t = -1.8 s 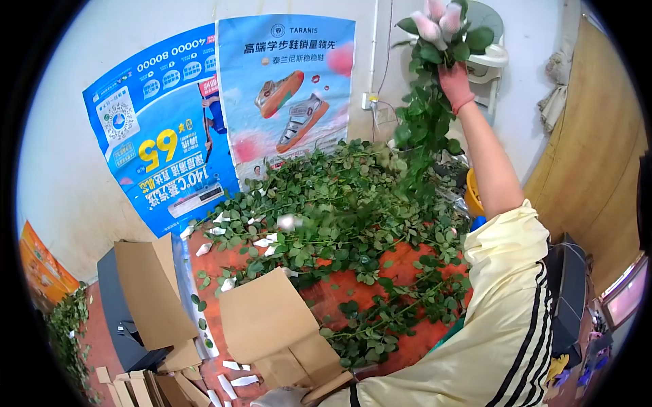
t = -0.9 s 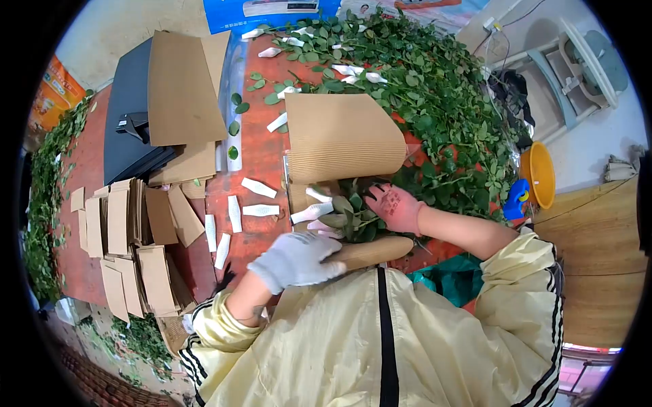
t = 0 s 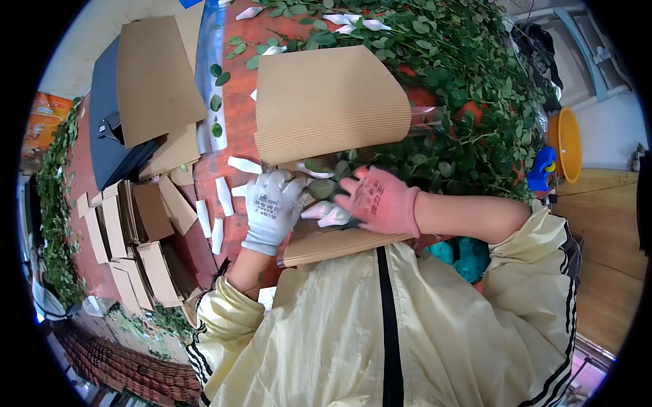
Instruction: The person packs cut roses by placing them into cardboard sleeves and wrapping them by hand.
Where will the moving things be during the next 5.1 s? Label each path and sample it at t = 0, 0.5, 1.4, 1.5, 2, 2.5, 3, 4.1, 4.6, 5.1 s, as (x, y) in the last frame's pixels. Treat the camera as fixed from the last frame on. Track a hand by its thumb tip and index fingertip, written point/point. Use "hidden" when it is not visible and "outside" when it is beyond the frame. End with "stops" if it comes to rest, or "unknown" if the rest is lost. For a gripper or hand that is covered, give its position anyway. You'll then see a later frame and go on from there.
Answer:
white mesh bud sleeve: (333, 218) (327, 214) (318, 220) (319, 220) (309, 223) hidden hidden (272, 246) stops
white mesh bud sleeve: (316, 210) (316, 210) (316, 210) (316, 210) (317, 206) (318, 204) (318, 202) (265, 212) (221, 195) (221, 195)
left hand: (306, 195)/(303, 181) (312, 219)/(312, 202) (310, 230)/(302, 220) (308, 229)/(301, 222) (285, 234)/(285, 228) (323, 239)/(328, 227) (316, 240)/(318, 230) (243, 217)/(244, 208) (325, 227)/(324, 216) (328, 224)/(322, 216)
right hand: (361, 217)/(341, 204) (357, 219)/(355, 206) (357, 213)/(355, 208) (356, 213)/(355, 209) (356, 215)/(354, 211) (358, 218)/(356, 213) (351, 203)/(346, 194) (348, 203)/(342, 197) (344, 198)/(331, 183) (333, 190)/(320, 179)

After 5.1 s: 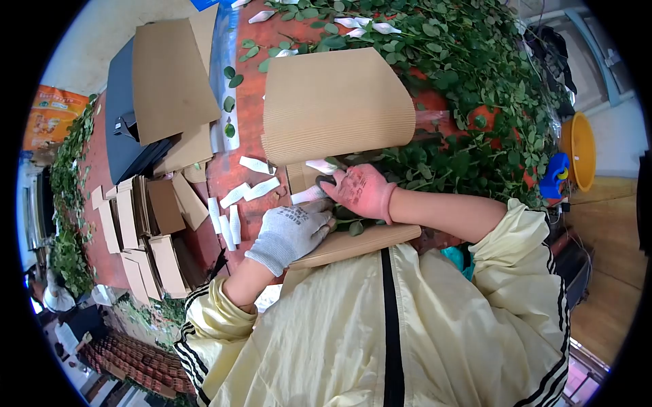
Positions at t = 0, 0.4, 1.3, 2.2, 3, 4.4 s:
white mesh bud sleeve: (309, 194) (321, 192) (318, 192) (260, 189) stops
white mesh bud sleeve: (321, 166) (321, 166) (321, 166) (327, 164) (318, 175) (253, 159)
left hand: (331, 225)/(327, 217) (329, 228)/(326, 217) (292, 193)/(288, 188) (285, 223)/(287, 198) (329, 223)/(320, 196) (307, 210)/(318, 191)
right hand: (339, 192)/(327, 181) (356, 194)/(347, 184) (351, 193)/(346, 186) (345, 189)/(340, 184) (348, 182)/(340, 163) (342, 175)/(339, 165)

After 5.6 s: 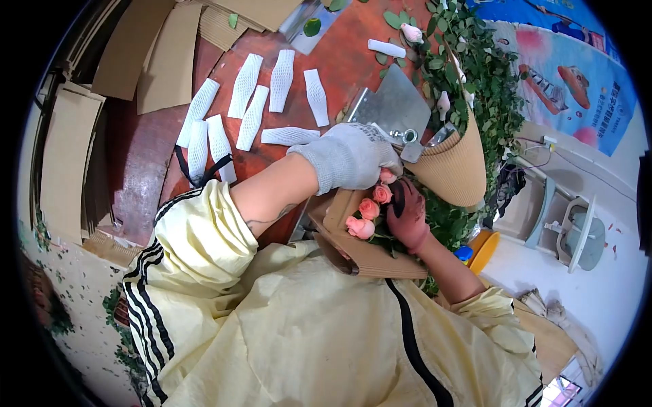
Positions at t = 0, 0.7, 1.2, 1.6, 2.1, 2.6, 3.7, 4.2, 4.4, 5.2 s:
bunch of pink roses: (397, 219) (423, 231) (424, 236) (420, 234) (420, 231) (419, 231) (418, 223) (429, 230) (427, 222) (423, 227)
open pink rose: (389, 179) (418, 200) (483, 236) (481, 238) (472, 231) (482, 262) (405, 383) hidden hidden hidden
left hand: (376, 172)/(380, 175) (387, 235)/(407, 190) (382, 236)/(404, 196) (381, 236)/(398, 198) (382, 234)/(397, 199) (376, 233)/(394, 194) (382, 235)/(383, 202) (400, 201)/(408, 192) (395, 196)/(396, 186) (378, 218)/(393, 203)
right hand: (387, 205)/(395, 179) (411, 210)/(424, 181) (494, 238)/(496, 231) (500, 238)/(499, 234) (508, 232)/(507, 231) (525, 290)/(517, 294) (436, 399)/(449, 389) (449, 281)/(455, 269) (406, 236)/(406, 225) (402, 208)/(400, 196)

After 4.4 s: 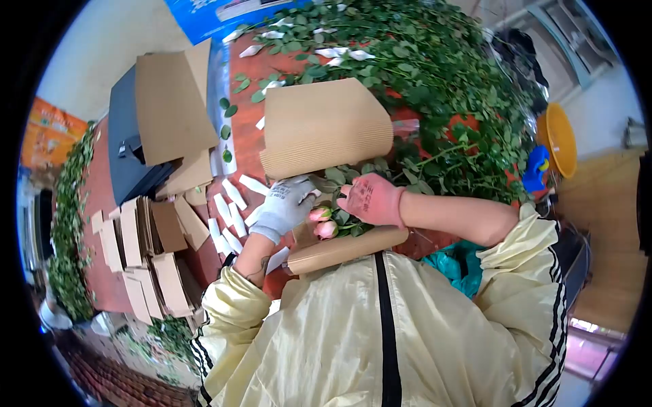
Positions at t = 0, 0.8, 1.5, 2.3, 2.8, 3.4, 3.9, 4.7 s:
bunch of pink roses: (372, 188) (372, 196) (366, 191) (367, 194) (371, 194) (371, 199) (371, 204) (379, 198)
left hand: (314, 198)/(313, 191) (302, 222)/(303, 206) (282, 220)/(285, 207) (304, 244)/(319, 238) (312, 232)/(323, 225) (313, 219)/(318, 212) (318, 226)/(321, 210) (323, 233)/(322, 216)
right hand: (356, 213)/(349, 206) (342, 197)/(333, 191) (340, 227)/(335, 219) (339, 216)/(337, 202) (335, 204)/(328, 190) (343, 201)/(336, 191) (333, 198)/(315, 191) (434, 148)/(428, 136)

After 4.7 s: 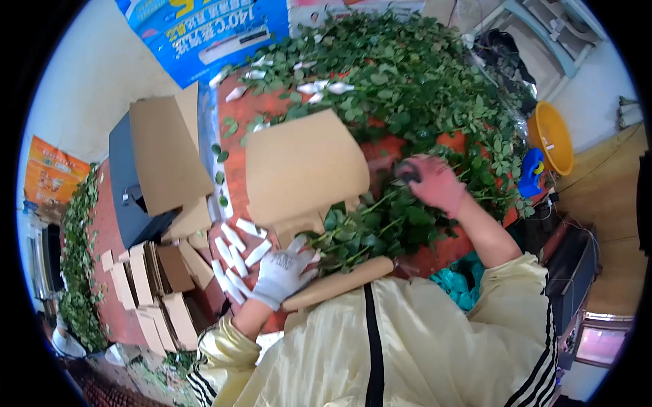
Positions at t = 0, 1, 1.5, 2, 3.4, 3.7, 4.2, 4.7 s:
bunch of pink roses: (367, 232) (378, 223) (363, 244) (363, 242) (358, 245) (358, 245) (356, 241) (366, 236)
long-stemmed pink rose: hidden (502, 64) (354, 229) (352, 221) (347, 223) (345, 224) (341, 224) hidden
white mesh bud sleeve: hidden (511, 8) (311, 237) (305, 227) (296, 229) (259, 253) (256, 246) (256, 246)
left hand: (314, 272)/(312, 256) (311, 273)/(311, 256) (313, 272)/(313, 257) (305, 264)/(304, 250) (279, 237)/(275, 239) (242, 252)/(236, 243) (314, 272)/(308, 249) (313, 259)/(304, 232)
right hand: (414, 180)/(407, 168) (512, 30)/(516, 27) (345, 234)/(329, 225) (329, 230)/(320, 222) (326, 229)/(316, 218) (324, 229)/(313, 219) (328, 227)/(316, 221) (336, 172)/(324, 151)

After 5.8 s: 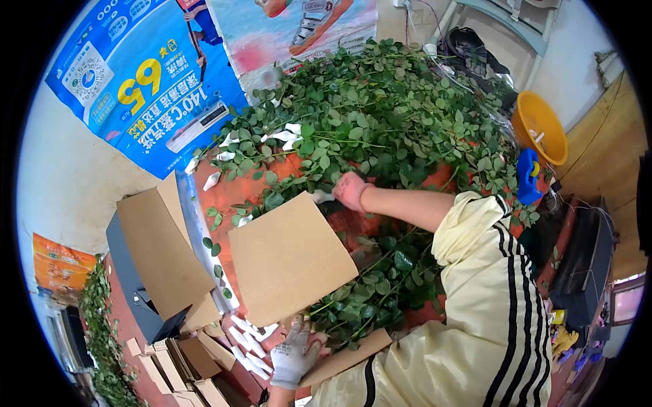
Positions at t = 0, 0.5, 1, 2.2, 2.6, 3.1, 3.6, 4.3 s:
bunch of pink roses: (367, 297) (369, 291) (354, 309) (376, 294) (373, 293) (363, 308) (355, 311) (364, 311)
rose with netted bud: (362, 198) (448, 59) (371, 133) hidden hidden hidden hidden hidden
leafy rose with netted bud: (280, 198) (280, 198) (272, 205) (556, 37) outside hidden hidden hidden
bunch of roses with netted buds: hidden hidden hidden hidden hidden (262, 147) (270, 136) (274, 164)
right hand: (351, 197)/(348, 193) (435, 53)/(429, 47) (286, 198)/(280, 189) unknown

